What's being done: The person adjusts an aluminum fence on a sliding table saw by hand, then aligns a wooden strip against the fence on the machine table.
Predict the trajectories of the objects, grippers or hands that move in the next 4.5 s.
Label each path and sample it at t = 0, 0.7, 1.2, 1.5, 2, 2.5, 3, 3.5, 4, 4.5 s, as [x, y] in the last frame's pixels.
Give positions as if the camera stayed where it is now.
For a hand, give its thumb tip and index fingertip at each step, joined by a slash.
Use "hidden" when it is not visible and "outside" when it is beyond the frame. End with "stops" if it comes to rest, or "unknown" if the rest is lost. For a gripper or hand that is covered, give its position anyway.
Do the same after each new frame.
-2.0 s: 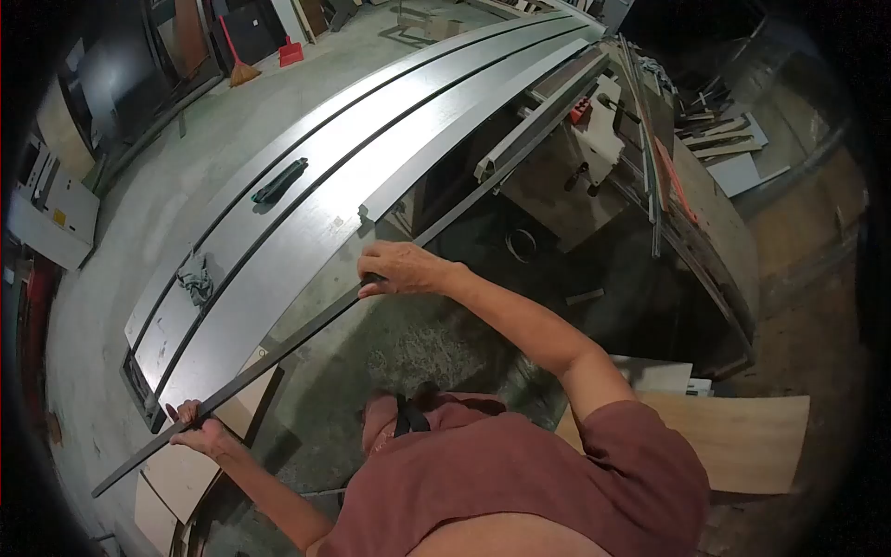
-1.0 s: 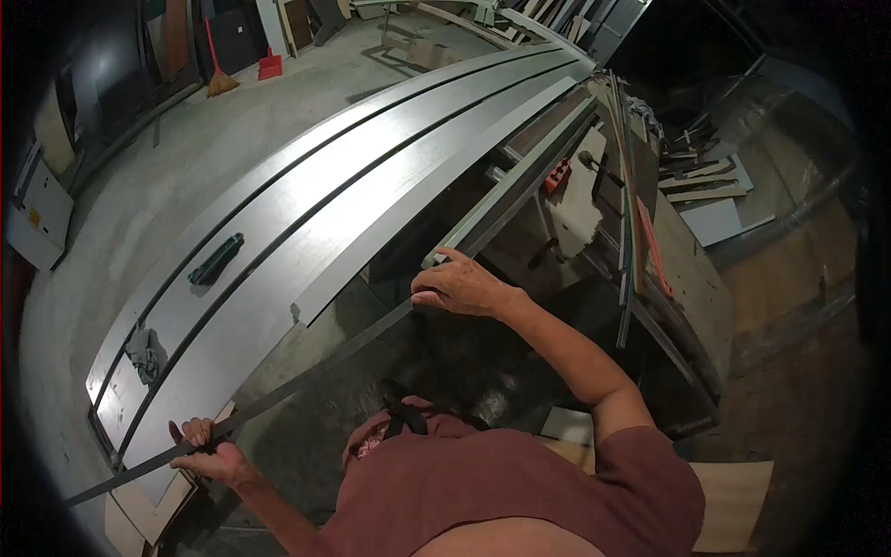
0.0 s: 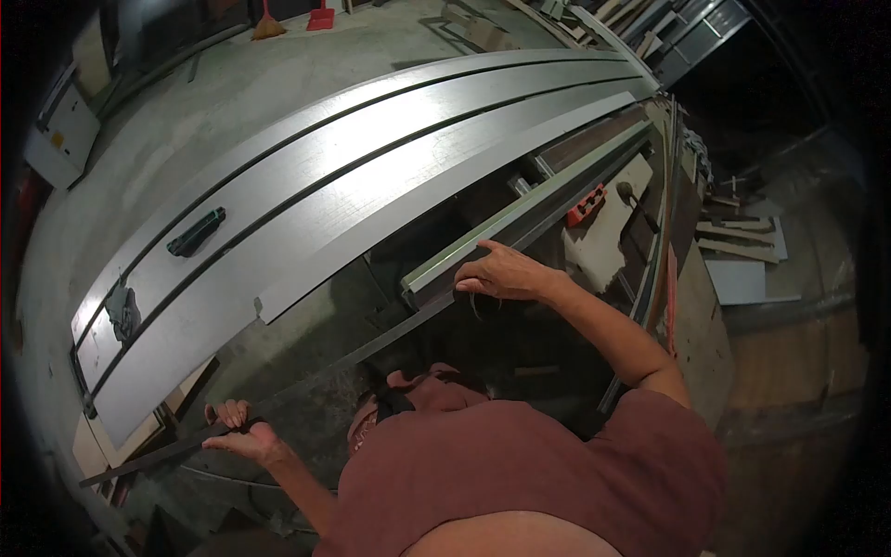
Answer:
long dark gray wooden strip: [432, 309] [516, 262] [481, 281] [481, 282] [486, 279] [492, 275] [496, 272] [509, 235] [554, 221] [572, 207]
left hand: [198, 440]/[207, 404] [292, 429]/[295, 385] [343, 385]/[355, 346] [348, 381]/[362, 342] [391, 357]/[403, 316] [353, 383]/[354, 345] [213, 461]/[218, 438] [205, 432]/[213, 408] [270, 431]/[277, 404] [330, 391]/[336, 376]
right hand: [460, 290]/[462, 282] [534, 258]/[531, 248] [551, 229]/[548, 222] [545, 230]/[539, 218] [514, 258]/[511, 246] [513, 248]/[514, 240] [515, 248]/[516, 239] [538, 225]/[541, 213] [561, 200]/[567, 201] [578, 178]/[583, 181]

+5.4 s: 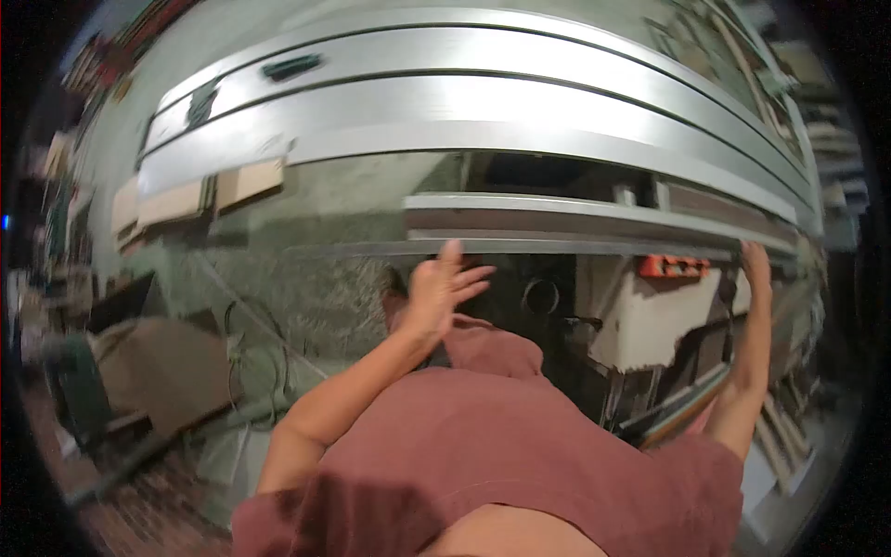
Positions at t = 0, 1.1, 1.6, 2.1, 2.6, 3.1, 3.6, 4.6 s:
long dark gray wooden strip: [647, 249] [670, 242] [709, 244] [723, 253] [747, 258] [768, 261] [776, 265] [807, 340]
left hand: [452, 242]/[466, 256] [364, 277]/[348, 254] [441, 288]/[418, 260] [551, 285]/[528, 250] [647, 263]/[613, 263] [703, 251]/[657, 259] [738, 254]/[697, 254] [712, 163]/[663, 190]
right hand: [747, 250]/[745, 240] [590, 255]/[601, 238] [643, 240]/[653, 244] [702, 238]/[708, 248] [736, 253]/[739, 255] [749, 259]/[752, 253] [758, 256]/[769, 249] [751, 375]/[753, 372]

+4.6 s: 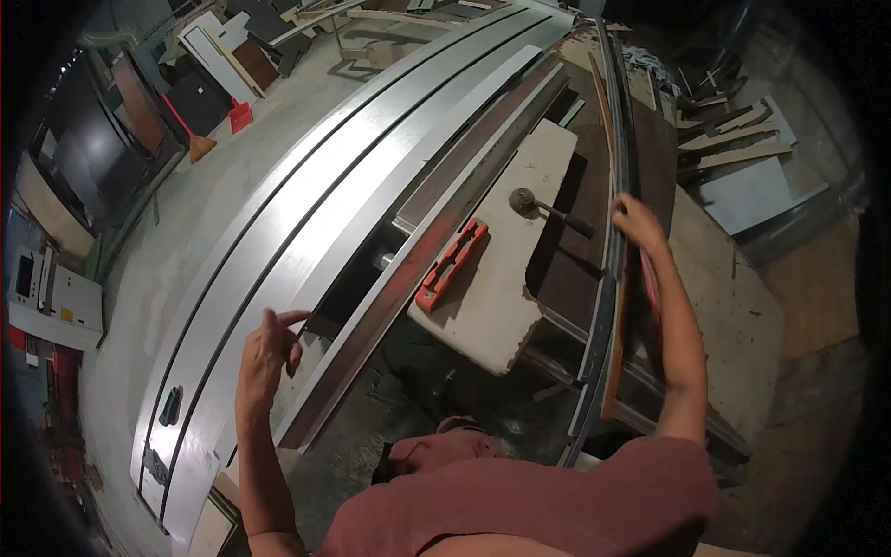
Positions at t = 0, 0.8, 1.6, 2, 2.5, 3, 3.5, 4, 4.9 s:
long white-faced strip with green edges: [359, 220] [359, 220] [359, 220] [365, 254] [343, 263] [298, 317] [294, 375] [305, 403] [246, 492]
left hand: [268, 307]/[308, 319] outside/[242, 547] [201, 528]/[220, 523] [188, 482]/[188, 467] [222, 478]/[198, 435] [204, 530]/[194, 504] outside outside outside
right hand: [615, 213]/[617, 206] [580, 459]/[585, 443] [236, 474]/[248, 457] [225, 440]/[236, 446] [196, 492]/[202, 491] [237, 532]/[244, 523] [219, 463]/[241, 444] [229, 444]/[248, 437] [194, 554]/[199, 549]

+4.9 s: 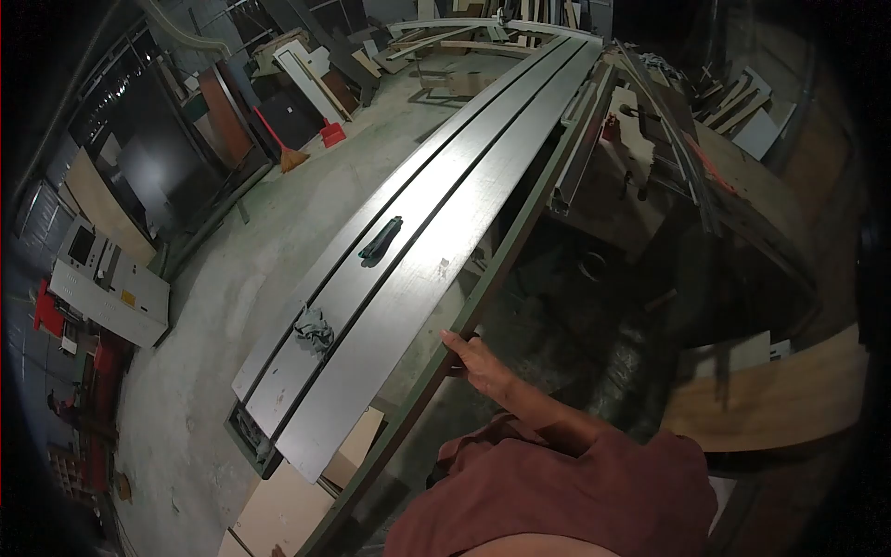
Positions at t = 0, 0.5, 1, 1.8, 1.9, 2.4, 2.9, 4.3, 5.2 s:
long white-faced strip with green edges: [466, 323] [469, 337] [471, 351] [468, 343] [474, 335] [536, 254] [570, 209] [587, 133] [595, 137]

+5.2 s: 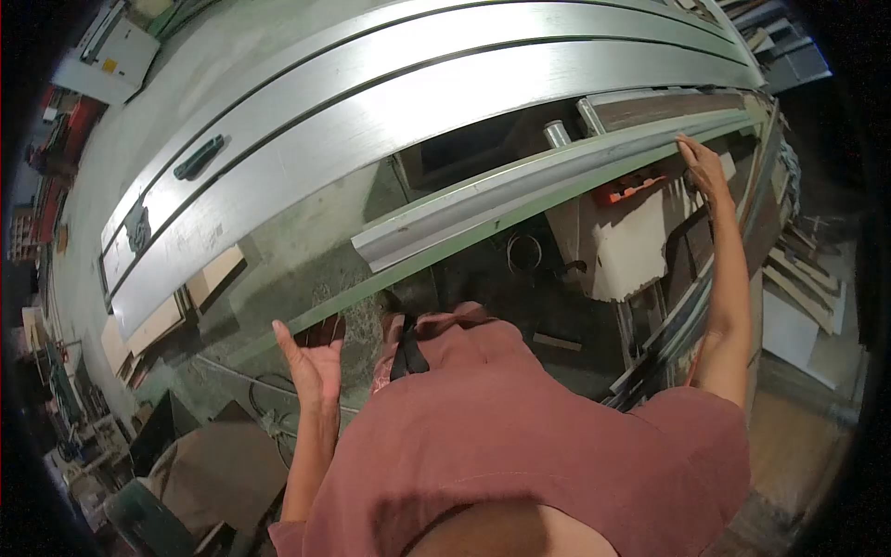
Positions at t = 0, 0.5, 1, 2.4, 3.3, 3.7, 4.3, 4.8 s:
long white-faced strip with green edges: [564, 192] [617, 172] [625, 174] [666, 159] [732, 152] [748, 150] [752, 148] [755, 143]
left hand: [273, 327]/[298, 304] [348, 289]/[369, 271] [398, 264]/[416, 247] unknown
right hand: [683, 143]/[680, 137] [703, 138]/[703, 130] [682, 108]/[687, 83] [541, 224]/[536, 198] [601, 192]/[604, 158] [620, 179]/[623, 158] [646, 166]/[644, 148] [669, 156]/[661, 142]

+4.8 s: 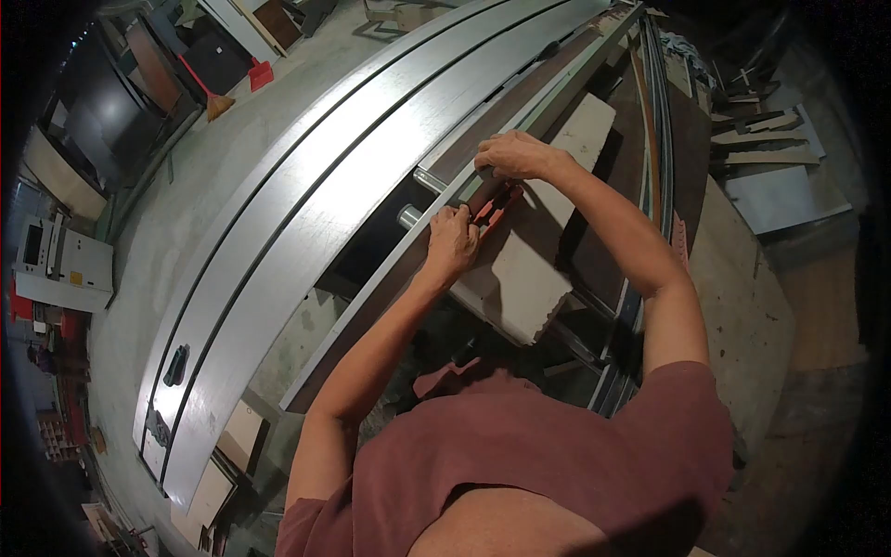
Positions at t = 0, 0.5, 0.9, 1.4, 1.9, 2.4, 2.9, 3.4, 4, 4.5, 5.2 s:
long white-faced strip with green edges: [578, 81] [581, 71] [588, 61] [614, 69] [666, 114] [677, 132] [683, 148] [686, 139] [673, 136] stops
thin brown and green strip: [651, 146] [651, 146] [651, 146] [651, 146] [651, 146] [651, 146] [651, 146] [651, 146] [659, 185] [463, 157] [138, 457]
left hand: [470, 226]/[467, 216] [491, 203]/[487, 191] [505, 189]/[503, 177] [500, 171]/[504, 142] [458, 214]/[452, 186] [426, 240]/[412, 213] [368, 279]/[350, 254] [393, 279]/[380, 255] [327, 343]/[324, 315] [254, 419]/[245, 380] [130, 516]/[137, 513]
right hand: [499, 174]/[484, 167] [518, 156]/[502, 148] [529, 143]/[515, 137] [581, 140]/[576, 133] [670, 226]/[666, 222] [682, 254]/[681, 250] [689, 268]/[685, 259] [645, 277]/[665, 271] [660, 235]/[654, 248] [356, 231]/[335, 257] [186, 496]/[143, 480]

